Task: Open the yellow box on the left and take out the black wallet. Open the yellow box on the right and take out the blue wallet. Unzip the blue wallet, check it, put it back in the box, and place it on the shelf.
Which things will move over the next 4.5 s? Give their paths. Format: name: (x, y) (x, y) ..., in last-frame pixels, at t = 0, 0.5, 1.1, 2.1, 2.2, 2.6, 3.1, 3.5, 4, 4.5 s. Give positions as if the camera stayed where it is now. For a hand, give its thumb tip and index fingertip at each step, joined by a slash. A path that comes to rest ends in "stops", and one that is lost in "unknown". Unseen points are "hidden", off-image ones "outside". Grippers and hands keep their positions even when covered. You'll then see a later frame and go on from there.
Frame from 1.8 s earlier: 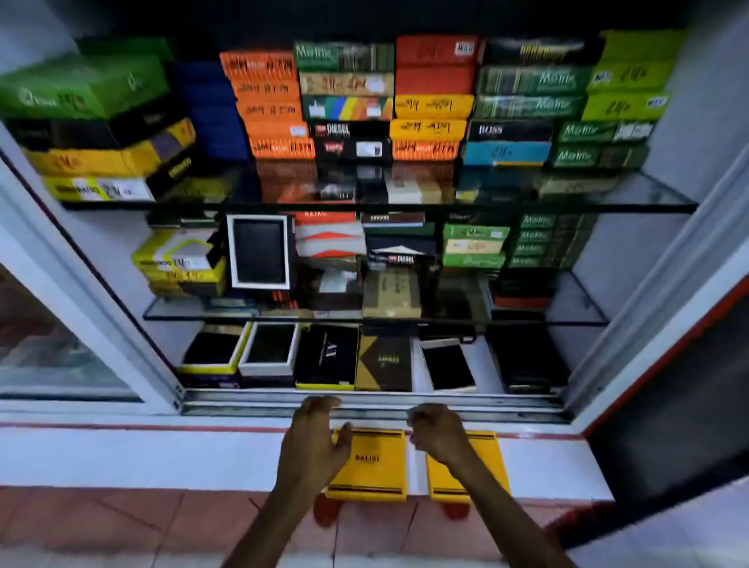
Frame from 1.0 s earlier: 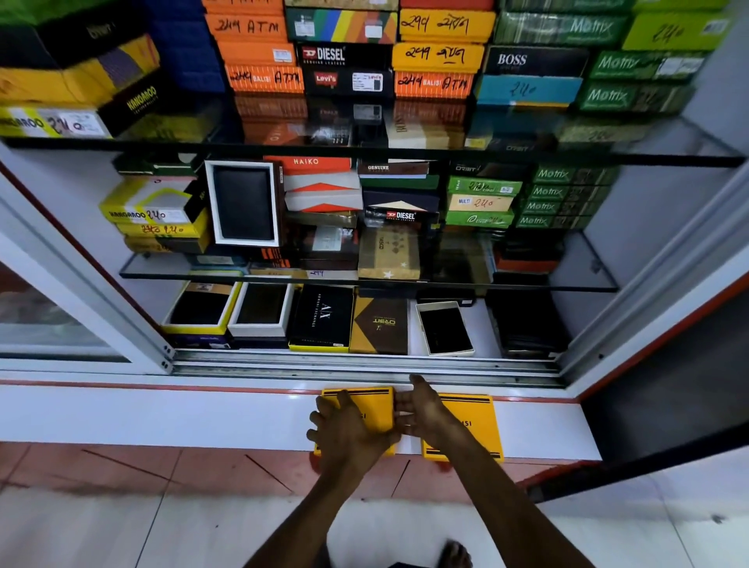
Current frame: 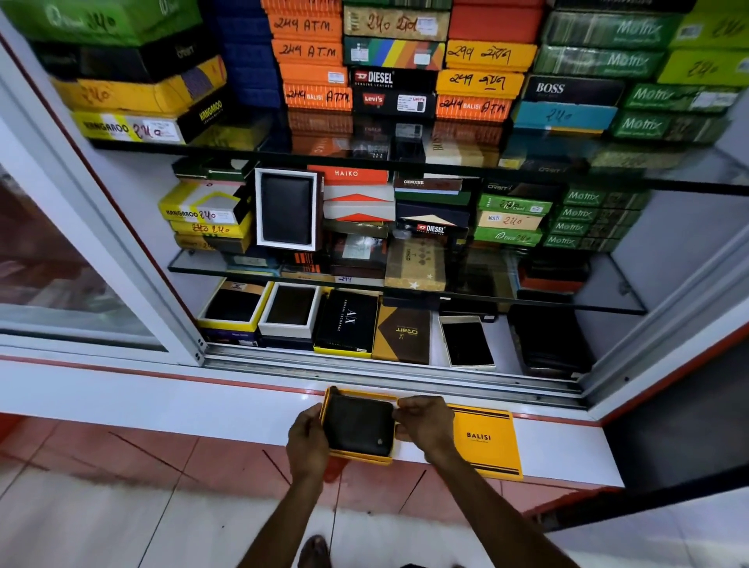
yellow wallet box: (482, 442) (482, 442) (485, 438) (481, 433) (479, 433) (485, 438) (499, 438) stops
blue zip wallet: hidden hidden hidden (470, 431) (466, 432) (468, 438) (473, 426) (474, 378) (464, 367) (455, 290)
left hand: (318, 416)/(332, 410) (354, 399)/(357, 393) (491, 422)/(458, 419) (417, 428)/(418, 419) (426, 429)/(432, 425) (446, 412)/(451, 427) (455, 391)/(450, 407) (474, 366)/(469, 353) (472, 338)/(467, 327) (422, 282)/(428, 289)
right hand: (396, 421)/(398, 415) (447, 417)/(443, 412) (534, 415)/(509, 435) (514, 438)/(513, 425) (508, 437)/(501, 428) (490, 410)/(495, 438) (488, 414)/(504, 414) (520, 339)/(513, 315) (495, 321)/(484, 309) (524, 295)/(528, 298)

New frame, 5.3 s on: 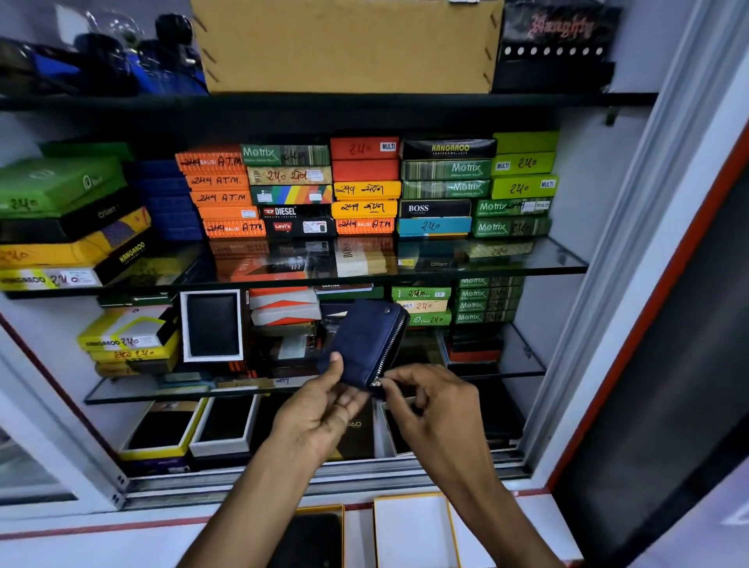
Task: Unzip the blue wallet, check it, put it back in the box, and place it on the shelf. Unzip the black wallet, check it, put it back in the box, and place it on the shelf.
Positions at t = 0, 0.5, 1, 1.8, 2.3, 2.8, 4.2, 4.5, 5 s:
yellow wallet box: (415, 533) (415, 533) (415, 533) (415, 533) (415, 533) (416, 527) (409, 318) stops
blue zip wallet: (366, 344) (370, 368) (403, 385) (401, 392) (413, 505) (415, 534) (410, 319) stops
left hand: (347, 356)/(355, 360) (341, 361)/(357, 348) (369, 369)/(388, 368) (340, 412)/(354, 405) (384, 502)/(378, 490) (390, 526)/(387, 532) (381, 309)/(375, 306) (365, 321)/(358, 311) (276, 518)/(266, 536)
right hand: (386, 385)/(385, 381) (428, 331)/(422, 332) (392, 342)/(383, 338) (448, 411)/(444, 397) (449, 500)/(439, 493) (443, 523)/(448, 517) (440, 305)/(441, 301) (444, 312)/(450, 302) (336, 523)/(336, 535)

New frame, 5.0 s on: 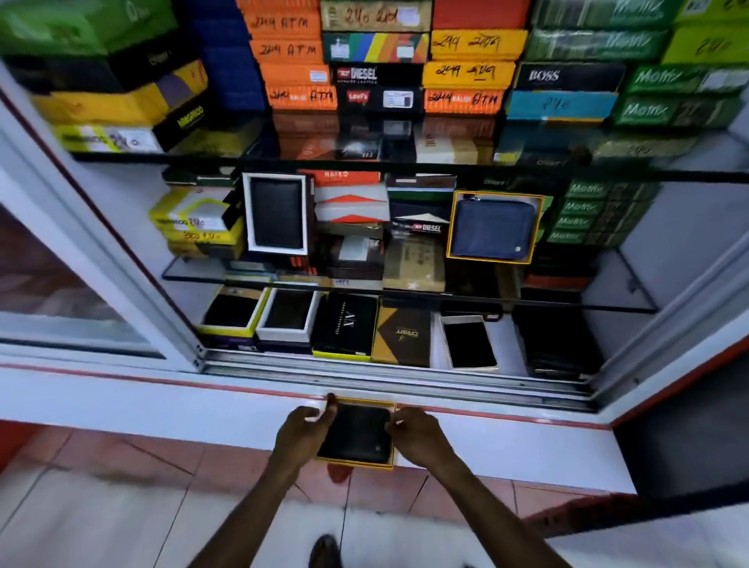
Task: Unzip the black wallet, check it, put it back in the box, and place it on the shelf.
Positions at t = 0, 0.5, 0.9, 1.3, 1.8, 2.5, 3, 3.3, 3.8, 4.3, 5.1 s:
black zip wallet: (357, 433) (349, 434) (348, 412) (356, 390) (347, 340) (380, 259) (374, 296) (394, 341) (402, 281) (408, 311) (353, 430)
left hand: (336, 404)/(325, 417) (331, 397)/(329, 422) (335, 382)/(338, 396) (363, 363)/(363, 353) (328, 312)/(338, 319) (353, 265)/(381, 275) (347, 277)/(371, 273) (374, 283)/(400, 289) (360, 270)/(370, 259) (337, 333)/(352, 335) (331, 419)/(328, 418)
right hand: (391, 419)/(388, 427) (361, 417)/(376, 411) (372, 399)/(389, 391) (370, 345)/(357, 320) (413, 319)/(416, 318) (390, 315)/(390, 311) (442, 255)/(438, 256) (399, 263)/(396, 261) (463, 277)/(444, 271) (463, 325)/(459, 326) (384, 432)/(381, 418)

